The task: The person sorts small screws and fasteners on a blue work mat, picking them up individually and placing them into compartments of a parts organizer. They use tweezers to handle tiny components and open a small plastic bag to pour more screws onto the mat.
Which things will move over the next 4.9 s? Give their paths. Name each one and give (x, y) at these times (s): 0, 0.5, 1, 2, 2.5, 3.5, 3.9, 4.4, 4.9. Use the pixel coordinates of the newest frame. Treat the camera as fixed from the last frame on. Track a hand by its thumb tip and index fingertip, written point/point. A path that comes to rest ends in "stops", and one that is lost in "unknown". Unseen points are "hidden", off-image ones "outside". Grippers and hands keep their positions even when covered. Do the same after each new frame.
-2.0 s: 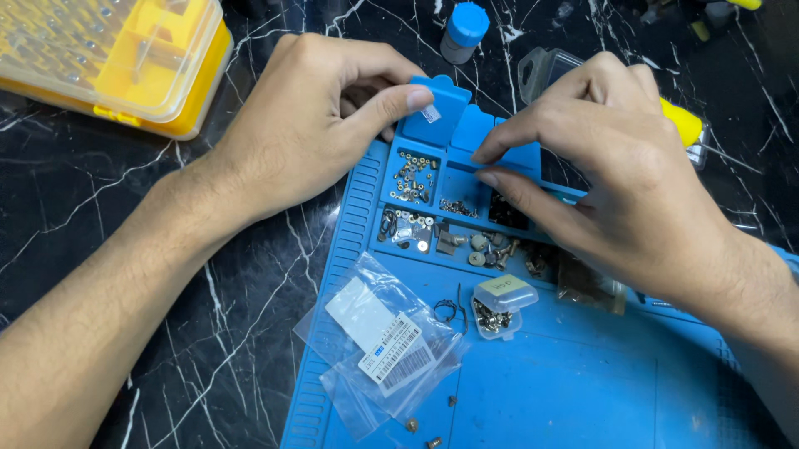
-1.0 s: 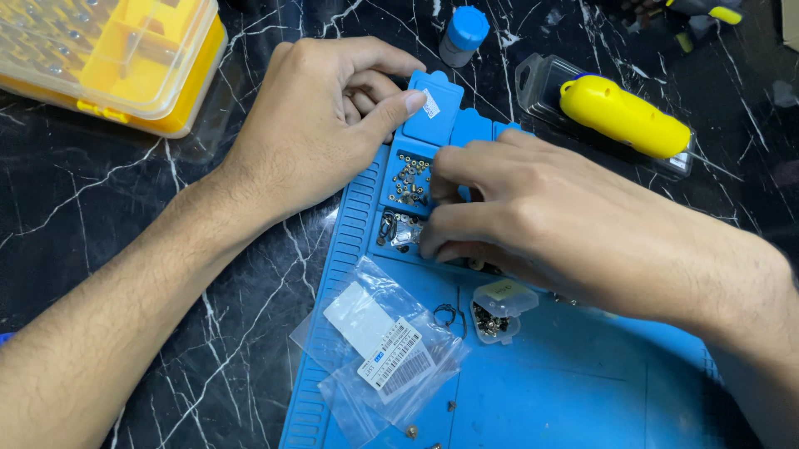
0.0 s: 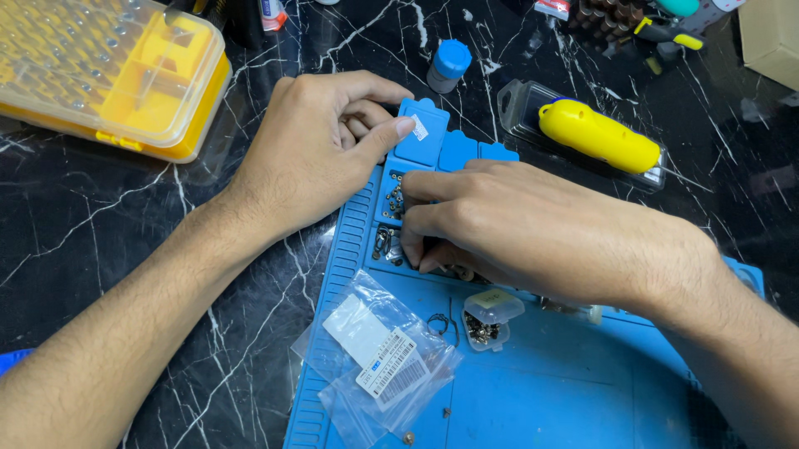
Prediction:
curved metal tweezers: hidden hidden hidden hidden hidden (590, 193) (590, 193) (687, 219) (530, 205)
left hand: (413, 121)/(415, 109) (414, 121)/(415, 106) (413, 123)/(415, 107) (410, 123)/(417, 108) (412, 123)/(417, 106) (414, 138)/(416, 96) (428, 133)/(438, 100) (421, 121)/(426, 97) (418, 120)/(420, 98)
right hand: (445, 250)/(446, 277) (446, 256)/(431, 271) (433, 270)/(436, 276) (427, 282)/(427, 268) (425, 268)/(426, 270) (632, 222)/(619, 199) (655, 232)/(652, 208) (668, 201)/(665, 192) (475, 206)/(477, 185)

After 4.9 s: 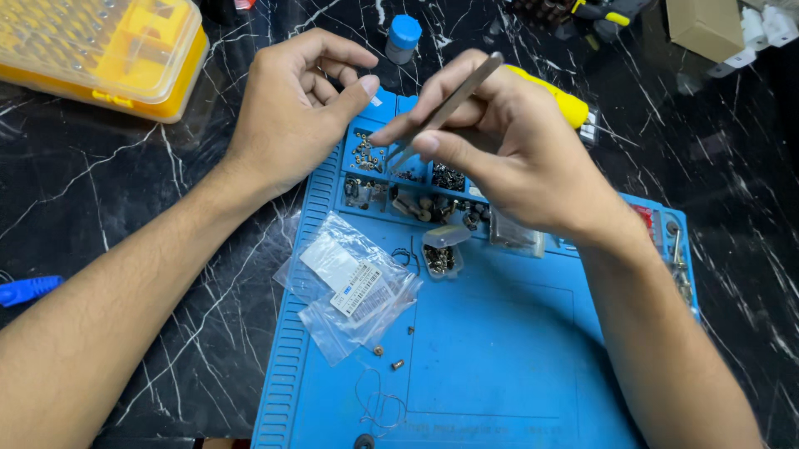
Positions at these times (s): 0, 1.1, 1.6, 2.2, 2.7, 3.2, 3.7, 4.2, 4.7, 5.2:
curved metal tweezers: (443, 112) (402, 138) (398, 139) (560, 103) (683, 125) (718, 119) (766, 117) (757, 126) (752, 131) (741, 159)
tiny silver screw: hidden hidden (358, 193) (479, 183) (523, 202) (532, 187) (557, 222) (564, 230) (560, 233) (564, 240)
left hand: (376, 82)/(376, 63) (378, 83)/(379, 73) (377, 85)/(381, 75) (439, 34)/(454, 73) (561, 198)/(552, 177) (538, 193)/(538, 177) (562, 228)/(552, 225) (567, 238)/(567, 222) (562, 239)/(569, 224) (562, 244)/(569, 239)
right hand: (417, 137)/(417, 118) (380, 163)/(381, 150) (371, 162)/(377, 151) (546, 102)/(519, 91) (625, 143)/(612, 134) (637, 144)/(631, 137) (669, 144)/(659, 135) (657, 155)/(650, 147) (652, 157)/(642, 150) (649, 165)/(639, 153)

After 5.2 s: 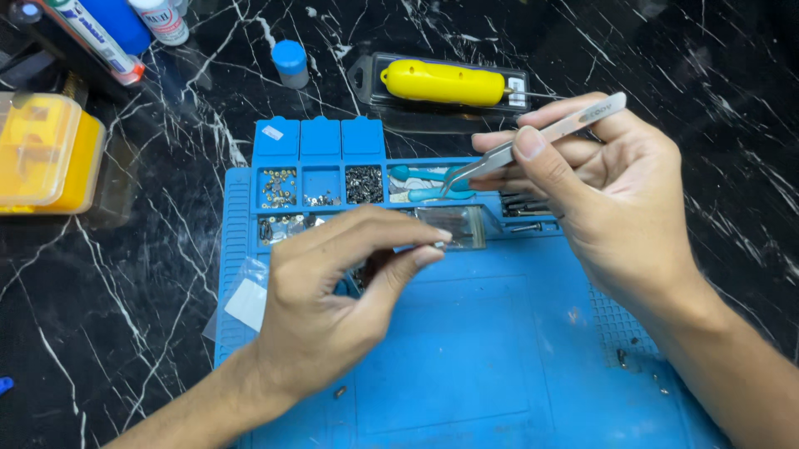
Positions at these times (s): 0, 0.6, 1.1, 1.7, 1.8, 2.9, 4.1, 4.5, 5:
curved metal tweezers: (531, 141) (549, 220) (536, 240) (539, 235) (540, 235) (536, 242) (486, 230) (361, 338) (360, 329)
small clear hinged screw box: (361, 268) (361, 268) (361, 268) (361, 268) (361, 268) (365, 277) (149, 312) stops
tiny silver screw: (439, 244) (450, 272) hidden hidden hidden hidden hidden hidden hidden
left hand: (439, 248)/(442, 243) (445, 273)/(451, 273) (385, 282)/(372, 275) (344, 261)/(341, 252) (323, 249)/(330, 241) (382, 295)/(367, 278) (234, 261)/(251, 216) (204, 266)/(242, 221) (213, 271)/(261, 235)
right hand: (521, 141)/(520, 126) (533, 219)/(528, 195) (517, 244)/(517, 219) (520, 238)/(521, 217) (522, 239)/(523, 218) (519, 246)/(523, 225) (465, 244)/(469, 211) (360, 357)/(345, 334) (357, 350)/(343, 325)

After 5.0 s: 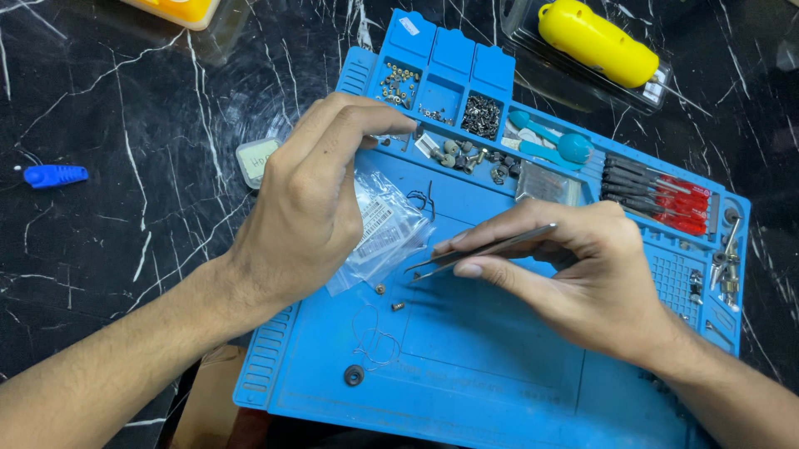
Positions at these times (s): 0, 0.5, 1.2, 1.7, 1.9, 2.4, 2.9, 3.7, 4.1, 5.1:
curved metal tweezers: (481, 251) (494, 265) (509, 232) (513, 219) (515, 214) (519, 199) (464, 223) (514, 246) stops
larger zip bag with white labels: (380, 218) (380, 218) (377, 221) (397, 231) (389, 233) (393, 244) (240, 119) (196, 139) stops
small zip bag of black screws: (371, 259) (371, 259) (371, 259) (371, 259) (371, 259) (371, 259) (371, 259) (432, 245) (566, 176) (636, 177)
left hand: (338, 145)/(406, 124) (347, 136)/(405, 126) (375, 254)/(374, 160) (377, 254)/(356, 257) (372, 263)/(403, 201) (402, 249)/(420, 212) (182, 94)/(198, 55) (367, 255)/(432, 241) (578, 187)/(571, 152) (638, 187)/(645, 170)
right hand: (458, 272)/(451, 244) (471, 280)/(473, 254) (491, 241)/(498, 220) (486, 215)/(465, 242) (439, 249)/(502, 256) (439, 229)/(525, 235) (447, 252)/(479, 245) (454, 271)/(450, 202) (564, 201)/(572, 182) (638, 167)/(653, 166)

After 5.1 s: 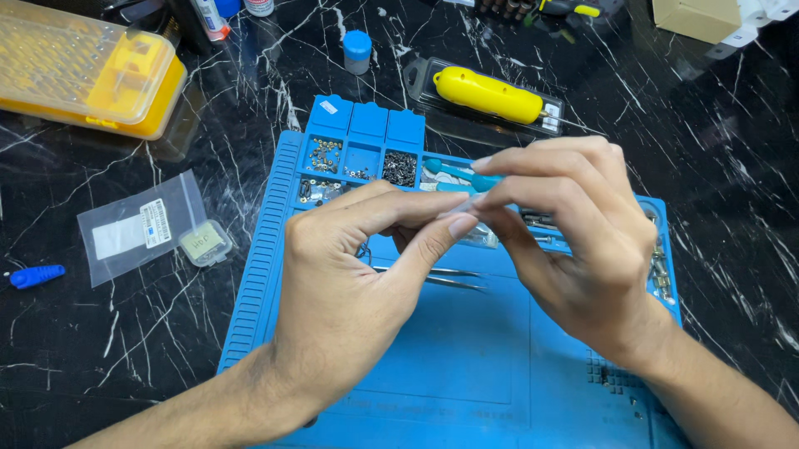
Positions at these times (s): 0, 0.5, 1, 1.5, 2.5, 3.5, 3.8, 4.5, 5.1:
small zip bag of black screws: (464, 210) (458, 252) (473, 281) (456, 278) (444, 258) (479, 260) (490, 275) (476, 255) (464, 289)
left hand: (469, 217)/(472, 203) (460, 223)/(496, 215) (466, 225)/(456, 219) (448, 239)/(461, 238) (469, 273)/(452, 256) (440, 274)/(492, 265) (454, 284)/(489, 276) (454, 227)/(457, 194) (446, 260)/(464, 241)
right hand: (475, 200)/(484, 198) (491, 212)/(484, 211) (468, 221)/(461, 218) (470, 244)/(466, 251) (499, 220)/(475, 239) (489, 261)/(483, 244) (473, 253)/(487, 242) (493, 266)/(474, 225) (466, 299)/(462, 282)

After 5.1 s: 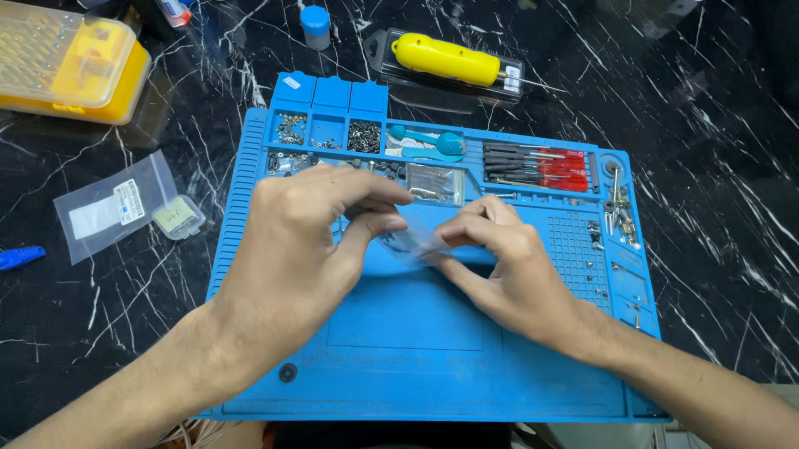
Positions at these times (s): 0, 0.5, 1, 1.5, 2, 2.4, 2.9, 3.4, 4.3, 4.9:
small zip bag of black screws: (415, 239) (423, 245) (419, 240) (421, 239) (431, 226) (414, 246) (424, 233) (423, 232) (416, 249) (406, 256)
left hand: (397, 215)/(411, 195) (396, 218)/(418, 224) (400, 216)/(411, 217) (384, 207)/(402, 223) (417, 246)/(436, 215) (424, 273)/(450, 233) (428, 250)/(430, 242) (420, 234)/(424, 234) (420, 241)/(418, 252) (421, 249)/(438, 243)
right hand: (431, 259)/(425, 243) (439, 255)/(435, 237) (441, 246)/(437, 230) (430, 244)/(431, 230) (425, 245)/(421, 238) (422, 268)/(423, 232) (436, 255)/(441, 227) (437, 258)/(449, 235) (432, 271)/(434, 238) (434, 248)/(432, 250)

